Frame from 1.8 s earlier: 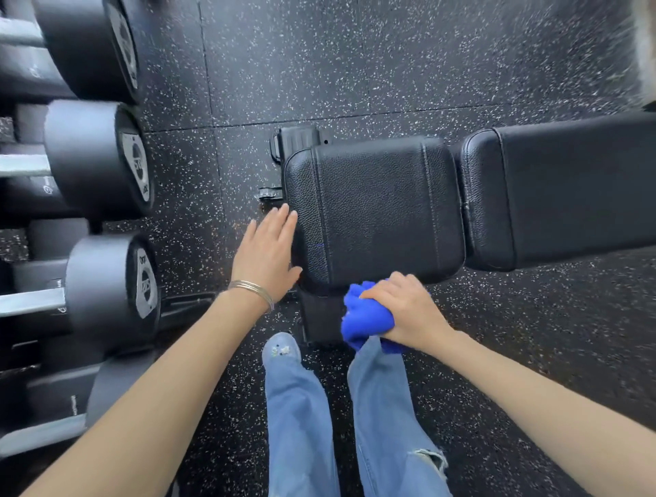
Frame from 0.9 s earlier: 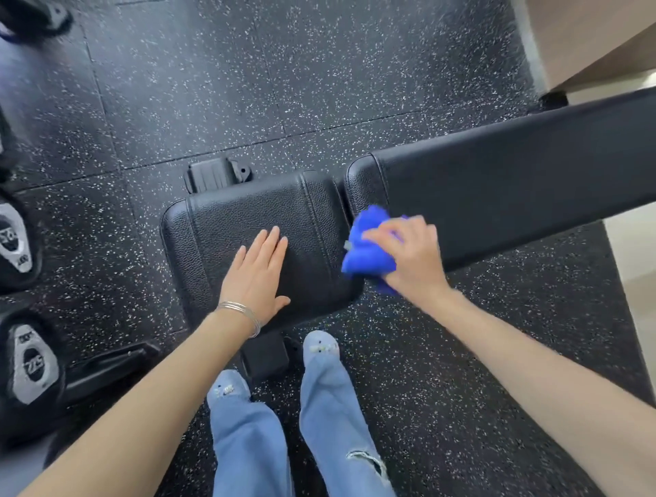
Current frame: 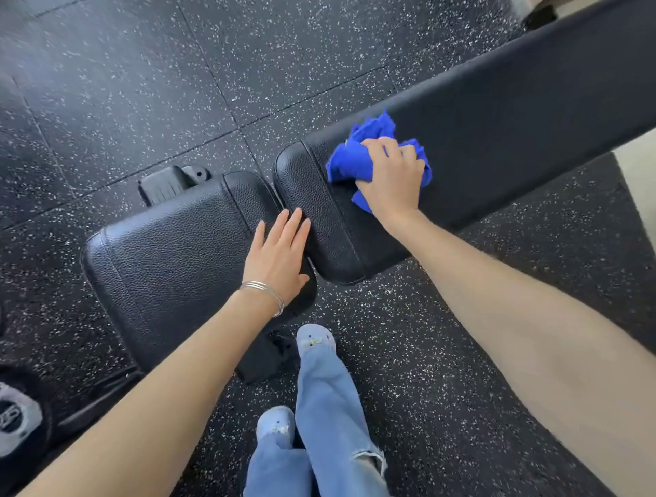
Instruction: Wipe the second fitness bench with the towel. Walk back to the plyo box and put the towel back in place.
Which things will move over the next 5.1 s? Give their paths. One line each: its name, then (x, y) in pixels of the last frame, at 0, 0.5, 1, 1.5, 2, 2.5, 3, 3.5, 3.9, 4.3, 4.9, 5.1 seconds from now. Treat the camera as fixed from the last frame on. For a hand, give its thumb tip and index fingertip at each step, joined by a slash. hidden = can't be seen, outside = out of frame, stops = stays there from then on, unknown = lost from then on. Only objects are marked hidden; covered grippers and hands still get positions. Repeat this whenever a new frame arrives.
blue towel: (373, 162) (355, 361) hidden hidden hidden hidden hidden hidden hidden hidden hidden hidden
left hand: (307, 272)/(306, 212) (291, 368)/(292, 293) unknown
right hand: (365, 181)/(368, 148) (354, 374)/(356, 326) unknown

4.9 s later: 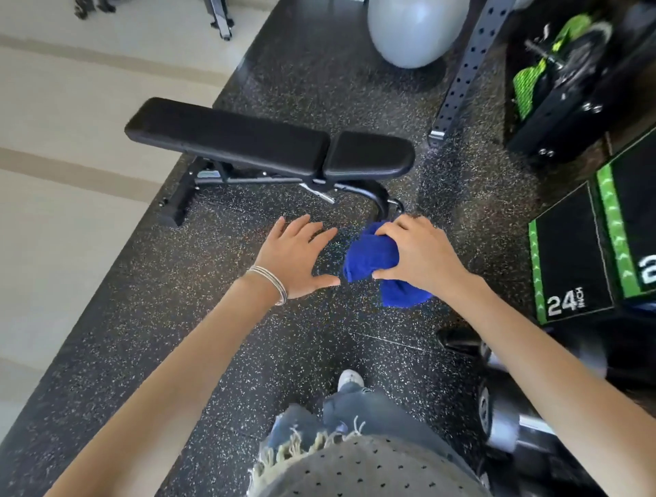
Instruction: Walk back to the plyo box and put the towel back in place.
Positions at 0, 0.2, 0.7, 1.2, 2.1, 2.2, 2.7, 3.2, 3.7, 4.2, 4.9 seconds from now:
blue towel: (380, 263) (426, 250) (478, 214) (477, 183) (597, 165) (607, 165) outside outside outside outside outside
left hand: (340, 275)/(336, 221) (391, 257)/(393, 206) (438, 201)/(456, 160) (431, 173)/(450, 145) (536, 163)/(561, 144) (547, 164)/(574, 145) (617, 142)/(652, 127) outside outside outside outside
right hand: (371, 275)/(377, 234) (415, 261)/(424, 223) (464, 217)/(482, 189) (467, 184)/(490, 167) (587, 165)/(610, 151) (599, 165)/(621, 152) outside outside outside outside outside

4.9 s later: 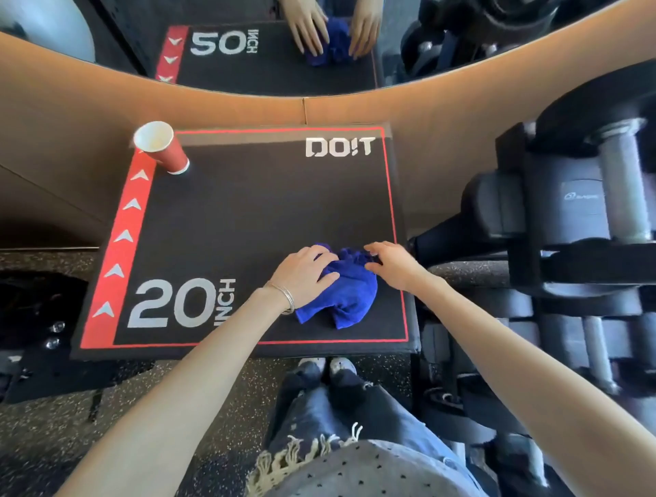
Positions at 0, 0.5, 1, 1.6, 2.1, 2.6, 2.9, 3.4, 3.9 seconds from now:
blue towel: (341, 287) (334, 287) (330, 268) (322, 265) (318, 261) (327, 219) (333, 197) (342, 169) (348, 150)
left hand: (334, 270)/(335, 254) (328, 281)/(322, 252) (317, 262)/(315, 241) (299, 230)/(298, 225) (323, 301)/(319, 249) (324, 255)/(327, 205) (329, 230)/(333, 183) (337, 199)/(343, 155) (342, 178)/(348, 136)
right hand: (367, 265)/(367, 248) (348, 268)/(356, 253) (344, 232)/(339, 227) (354, 219)/(348, 213) (336, 286)/(335, 246) (341, 240)/(341, 201) (345, 217)/(347, 180) (350, 187)/(355, 153) (352, 165)/(357, 136)

